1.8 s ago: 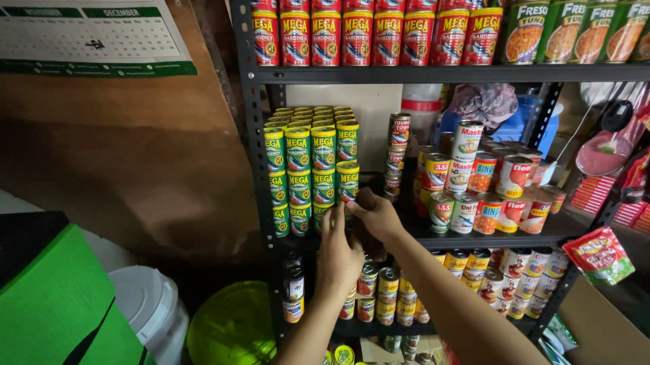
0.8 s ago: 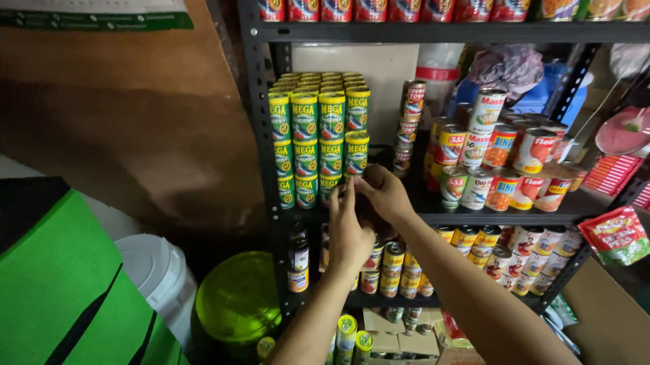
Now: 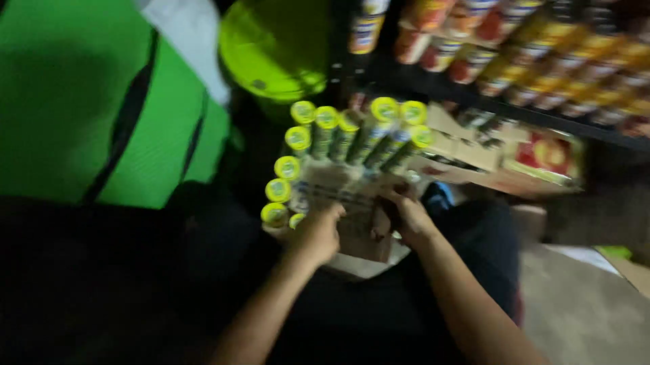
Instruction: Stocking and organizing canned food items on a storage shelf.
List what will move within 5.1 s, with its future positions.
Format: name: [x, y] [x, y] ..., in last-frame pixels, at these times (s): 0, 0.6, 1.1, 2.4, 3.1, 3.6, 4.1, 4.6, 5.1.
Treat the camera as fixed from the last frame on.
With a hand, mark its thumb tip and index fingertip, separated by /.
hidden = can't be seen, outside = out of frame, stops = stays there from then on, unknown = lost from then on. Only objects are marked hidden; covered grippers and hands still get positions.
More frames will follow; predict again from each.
brown cleaning cloth: [388, 211] [372, 194] [388, 188] [360, 176] [344, 202] [342, 199] [345, 190] [356, 187] [359, 178]
green Mega sardines can with yellow lid: [298, 222] [329, 205] [358, 189] [348, 208] [337, 188] [334, 187] [336, 204] [335, 195] [340, 200]
left hand: [329, 226]/[340, 214] [313, 216]/[309, 209] [350, 187]/[363, 181] [340, 184]/[355, 185] [323, 171]/[344, 183] [317, 182]/[325, 198] [327, 175]/[349, 178] [326, 166]/[346, 175] [332, 175]/[349, 186]
right hand: [385, 187]/[380, 188] [380, 175]/[368, 175] [403, 165]/[388, 164] [356, 174]/[360, 170] [340, 197]/[346, 194] [340, 198]/[343, 191] [343, 188]/[348, 183] [354, 175]/[358, 170] [358, 172]/[362, 170]

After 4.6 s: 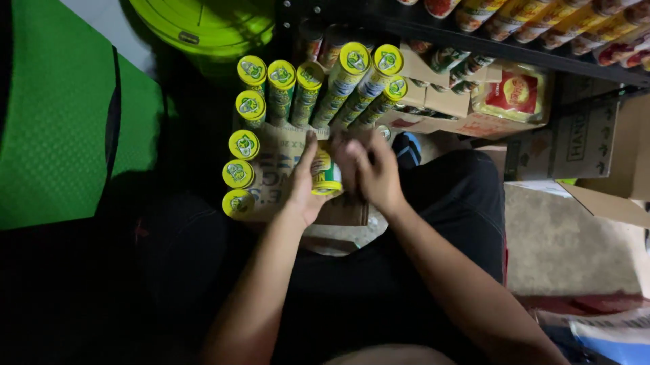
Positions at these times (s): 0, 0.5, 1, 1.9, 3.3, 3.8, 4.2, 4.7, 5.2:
brown cleaning cloth: [350, 160] [352, 150] [355, 159] [356, 167] [377, 161] [357, 161] [354, 160] [362, 165] [360, 171]
green Mega sardines can with yellow lid: [325, 170] [329, 173] [326, 172] [316, 157] [326, 150] [331, 159] [334, 166] [339, 174] [339, 157]
left hand: [309, 139]/[333, 144] [315, 145]/[335, 154] [307, 149]/[331, 158] [311, 144]/[320, 137] [342, 162]/[323, 130] [332, 169]/[337, 142] [328, 167]/[335, 147] [334, 181]/[338, 150] [329, 177]/[339, 143]
right hand: [346, 148]/[350, 139] [351, 143]/[354, 139] [356, 147]/[356, 139] [343, 169]/[346, 165] [380, 138]/[374, 132] [347, 173]/[348, 158] [345, 169]/[347, 157] [357, 167]/[362, 158] [353, 167]/[353, 160]

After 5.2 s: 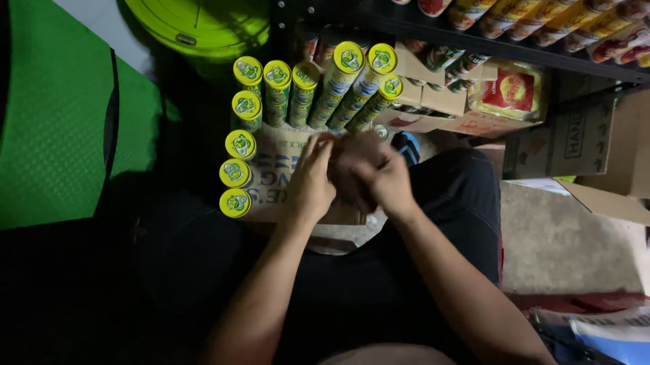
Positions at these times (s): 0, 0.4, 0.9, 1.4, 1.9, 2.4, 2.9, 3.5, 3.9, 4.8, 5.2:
brown cleaning cloth: [355, 167] [383, 161] [364, 177] [365, 172] [381, 158] hidden hidden hidden outside [330, 163] [347, 157]
green Mega sardines can with yellow lid: [334, 153] [334, 138] [336, 135] [338, 138] [356, 106] hidden hidden hidden hidden hidden hidden
green Mega sardines can with yellow lid: [236, 203] [236, 203] [236, 203] [236, 203] [236, 203] hidden hidden hidden hidden [195, 210] [322, 162]
left hand: [325, 173]/[334, 139] [331, 146]/[313, 129] [339, 155]/[325, 142] [337, 162]/[327, 141] [348, 130]/[334, 114] unknown
right hand: [348, 163]/[348, 156] [402, 123]/[383, 123] [359, 145]/[351, 134] [355, 146]/[350, 136] [355, 128]/[356, 107] unknown

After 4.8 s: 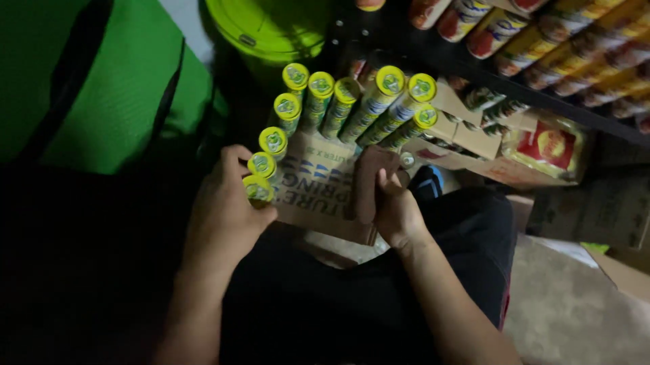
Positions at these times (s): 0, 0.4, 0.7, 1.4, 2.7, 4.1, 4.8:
brown cleaning cloth: [370, 182] [388, 180] [386, 164] [367, 182] [370, 190] [383, 171] [374, 183]
green Mega sardines can with yellow lid: [258, 192] [367, 179] [359, 190] [364, 168] [360, 171] [360, 185] [353, 177]
left hand: [273, 209]/[248, 156] [370, 175]/[357, 144] [348, 166]/[364, 163] [345, 159]/[360, 161] [346, 157]/[366, 167] [357, 162]/[366, 162] [335, 154]/[362, 163]
right hand: [383, 170]/[371, 157] [403, 156]/[376, 152] [377, 164]/[382, 152] [356, 187]/[362, 173] [361, 191]/[366, 187] [386, 166]/[389, 159] [371, 184]/[377, 171]

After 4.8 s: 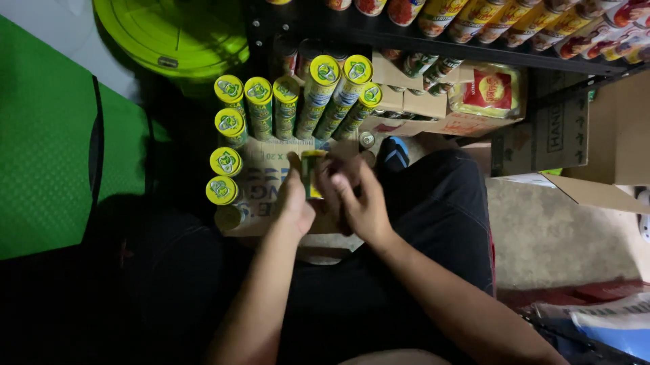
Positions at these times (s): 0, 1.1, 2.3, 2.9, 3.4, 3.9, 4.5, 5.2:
brown cleaning cloth: [338, 177] [339, 182] [345, 176] [348, 179] [329, 178] [326, 168] [336, 146] [379, 156]
green Mega sardines can with yellow lid: [317, 174] [310, 167] [314, 169] [292, 144] [312, 167] [317, 164] [322, 160] [329, 160]
left hand: [292, 155]/[323, 156] [313, 164]/[328, 165] [316, 164]/[325, 160] [315, 148]/[292, 128] [312, 162]/[320, 139] [311, 169]/[317, 151] [306, 174]/[310, 140] [329, 172]/[326, 135]
right hand: [335, 180]/[339, 164] [332, 175]/[337, 166] [347, 181]/[348, 162] [347, 166]/[351, 165] [333, 183]/[323, 164] [328, 177]/[326, 156] [330, 154]/[341, 138] [389, 133]/[376, 127]

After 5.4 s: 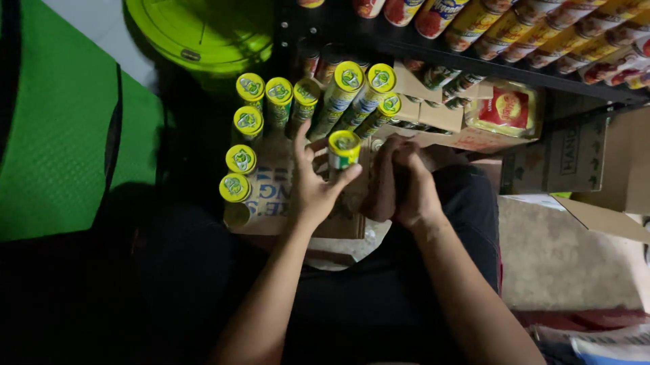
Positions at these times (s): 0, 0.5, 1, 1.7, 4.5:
brown cleaning cloth: [384, 177] [379, 181] [378, 189] [382, 184] [401, 174]
left hand: [358, 169]/[320, 124] [322, 148]/[326, 142] [318, 151]/[331, 147] [339, 163]/[338, 148] outside
right hand: [401, 153]/[379, 156] [368, 162]/[360, 152] [359, 167]/[354, 154] [360, 169]/[361, 151] [385, 155]/[383, 157]

